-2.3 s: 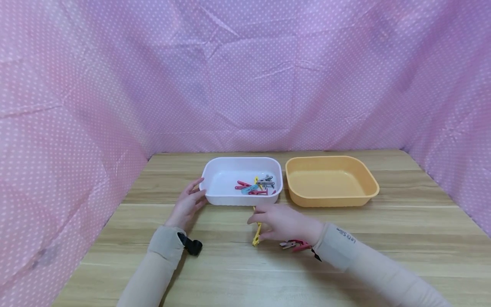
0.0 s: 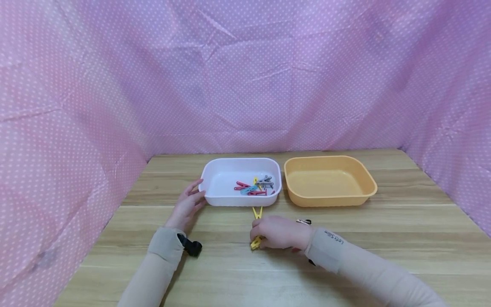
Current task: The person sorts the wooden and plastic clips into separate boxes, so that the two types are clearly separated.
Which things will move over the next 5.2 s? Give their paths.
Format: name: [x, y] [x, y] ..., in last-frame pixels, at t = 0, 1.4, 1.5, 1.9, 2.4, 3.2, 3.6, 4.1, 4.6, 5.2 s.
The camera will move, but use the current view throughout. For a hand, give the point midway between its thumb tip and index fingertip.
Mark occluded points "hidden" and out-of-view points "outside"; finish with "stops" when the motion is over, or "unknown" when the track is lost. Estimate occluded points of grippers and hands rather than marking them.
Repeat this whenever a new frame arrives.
yellow plastic clip: [256, 243] [259, 201] [260, 194] [257, 175] [251, 165] [246, 159] [248, 181] stops
right hand: [254, 249] [256, 205] [256, 199] [254, 179] [247, 170] [243, 163] [240, 163] [237, 171] [239, 183] [244, 203]

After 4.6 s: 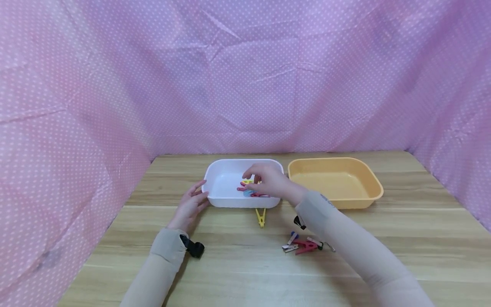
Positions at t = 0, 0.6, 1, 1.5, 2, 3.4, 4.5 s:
right hand: [242, 185] [247, 205] [255, 218] [258, 234] [256, 236] [257, 238] [257, 227]

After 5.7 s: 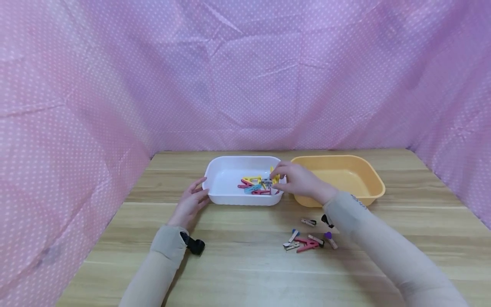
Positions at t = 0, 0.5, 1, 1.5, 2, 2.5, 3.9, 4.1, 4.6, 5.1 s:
yellow plastic clip: [275, 176] [274, 174] [273, 178] [275, 190] stops
right hand: [270, 185] [268, 178] [267, 180] [270, 180] [275, 187] [283, 197] [306, 235] [306, 240] [305, 248] [308, 251]

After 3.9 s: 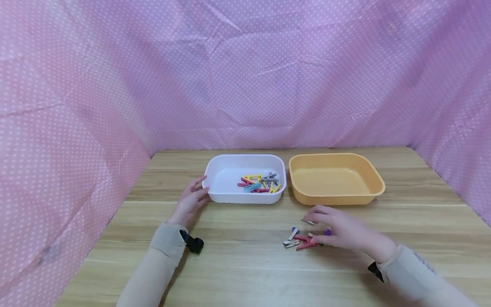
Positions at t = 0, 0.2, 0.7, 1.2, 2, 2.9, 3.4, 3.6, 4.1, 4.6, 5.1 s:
red plastic clip: [307, 242] [307, 242] [307, 242] [307, 243] [306, 241] [303, 239] [304, 225] [304, 218] [292, 196] [275, 182] [265, 165]
right hand: [306, 233] [306, 238] [305, 246] [308, 249] [310, 248] [304, 245] [305, 232] [304, 224] [293, 204] [274, 186] [262, 170]

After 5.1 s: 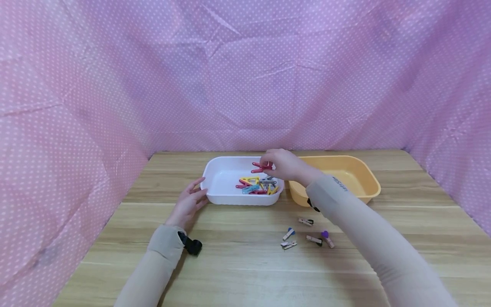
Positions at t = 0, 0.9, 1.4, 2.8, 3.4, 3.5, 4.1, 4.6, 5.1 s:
red plastic clip: [263, 167] [249, 165] [251, 182] stops
right hand: [260, 172] [246, 170] [248, 171] [340, 168] [378, 181] [376, 184] [379, 192] stops

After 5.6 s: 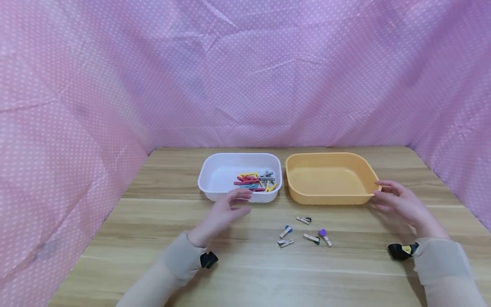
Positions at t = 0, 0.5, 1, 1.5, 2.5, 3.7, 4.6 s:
wooden clip with blue decoration: [285, 231] [285, 231] [285, 231] [286, 231] [287, 222] [296, 165] [320, 160]
left hand: [250, 202] [281, 219] [292, 225] [291, 232] [288, 225] [299, 167] [321, 160]

